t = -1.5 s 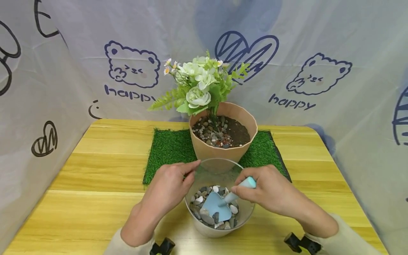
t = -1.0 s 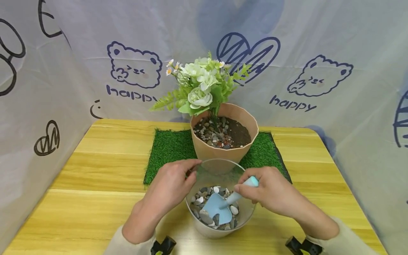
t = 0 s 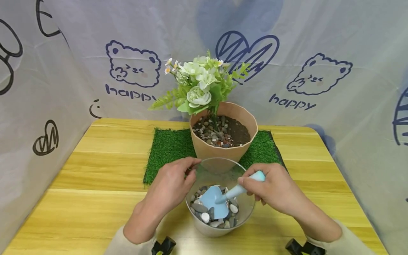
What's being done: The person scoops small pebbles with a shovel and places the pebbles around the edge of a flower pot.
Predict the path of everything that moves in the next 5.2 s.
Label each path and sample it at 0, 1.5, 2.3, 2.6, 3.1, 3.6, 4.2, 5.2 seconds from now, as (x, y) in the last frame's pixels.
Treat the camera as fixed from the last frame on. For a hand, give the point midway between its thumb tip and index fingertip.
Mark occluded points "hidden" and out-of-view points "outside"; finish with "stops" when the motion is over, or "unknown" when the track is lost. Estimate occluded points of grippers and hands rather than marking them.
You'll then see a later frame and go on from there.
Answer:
light blue toy shovel: (226, 196) (225, 192) (229, 191) (227, 195) (230, 192) (234, 190) (259, 165) (263, 119)
scoop of white and gray pebbles: (203, 212) (200, 207) (204, 206) (204, 211) (203, 205) (206, 202) (225, 168) (237, 120)
right hand: (237, 179) (239, 176) (244, 173) (242, 177) (247, 173) (253, 172) (281, 151) (277, 112)

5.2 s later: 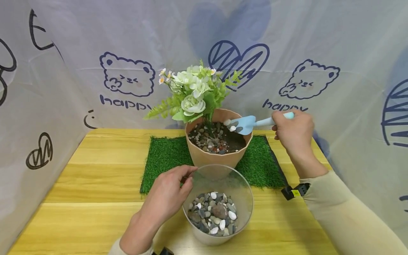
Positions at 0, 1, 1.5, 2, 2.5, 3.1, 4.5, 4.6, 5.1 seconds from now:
light blue toy shovel: (257, 124) (249, 126) (250, 161) (234, 193) (233, 197) (228, 201) (222, 202) (224, 202) (233, 196)
large round brown pebble: (219, 211) (219, 211) (219, 211) (219, 211) (219, 211) (216, 215) (197, 217) (197, 217) (202, 206)
scoop of white and gray pebbles: (232, 126) (227, 142) stops
right hand: (270, 117) (260, 123) (265, 156) (237, 186) (235, 188) (229, 189) (237, 182) (238, 182) (251, 176)

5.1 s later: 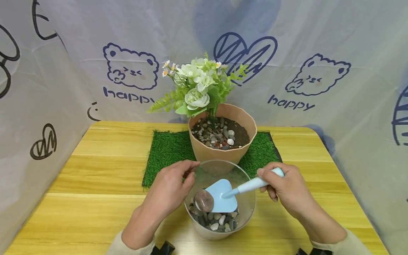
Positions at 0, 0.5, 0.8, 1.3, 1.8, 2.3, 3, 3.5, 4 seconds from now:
light blue toy shovel: (235, 192) (260, 150) (266, 128) (259, 117) (240, 127) (250, 123) (250, 146) (226, 187) (219, 190)
large round brown pebble: (204, 201) (225, 147) (236, 124) (228, 124) hidden hidden (232, 124) stops
right hand: (254, 172) (280, 139) (284, 122) (270, 112) (250, 123) (260, 121) (267, 140) (228, 186) (222, 188)

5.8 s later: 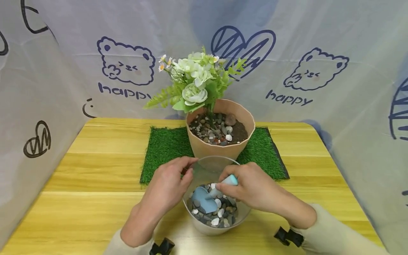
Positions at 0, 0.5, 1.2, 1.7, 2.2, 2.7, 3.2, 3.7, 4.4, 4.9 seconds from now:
light blue toy shovel: (212, 194) (219, 194) (228, 184) (227, 194) (224, 198) (224, 201) (222, 203) (225, 203) (222, 197) (221, 190)
scoop of tan and dark gray pebbles: hidden hidden hidden hidden hidden hidden hidden (206, 216) (198, 207) (195, 197)
right hand: (217, 183) (230, 178) (232, 179) (228, 187) (222, 189) (225, 187) (224, 189) (231, 187) (233, 180) (238, 176)

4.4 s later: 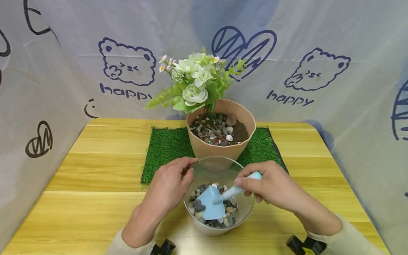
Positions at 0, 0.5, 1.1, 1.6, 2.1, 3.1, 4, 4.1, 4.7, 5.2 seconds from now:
light blue toy shovel: (222, 198) (222, 190) (225, 192) (229, 193) (238, 188) (273, 121) (266, 119) (266, 119) (233, 176) (220, 181)
scoop of tan and dark gray pebbles: (198, 207) (195, 197) (195, 196) (196, 198) (205, 190) (246, 117) (237, 132) stops
right hand: (233, 181) (238, 176) (243, 178) (247, 179) (258, 174) (290, 114) (273, 113) (274, 114) (241, 170) (228, 187)

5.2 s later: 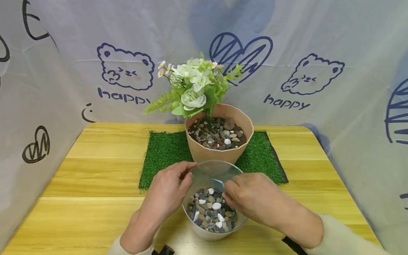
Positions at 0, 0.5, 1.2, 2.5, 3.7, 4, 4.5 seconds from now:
light blue toy shovel: (219, 185) (212, 192) (222, 192) (222, 205) (218, 199) (224, 184) (214, 197)
right hand: (227, 191) (220, 194) (224, 188) (222, 194) (230, 179) (229, 176) (216, 186)

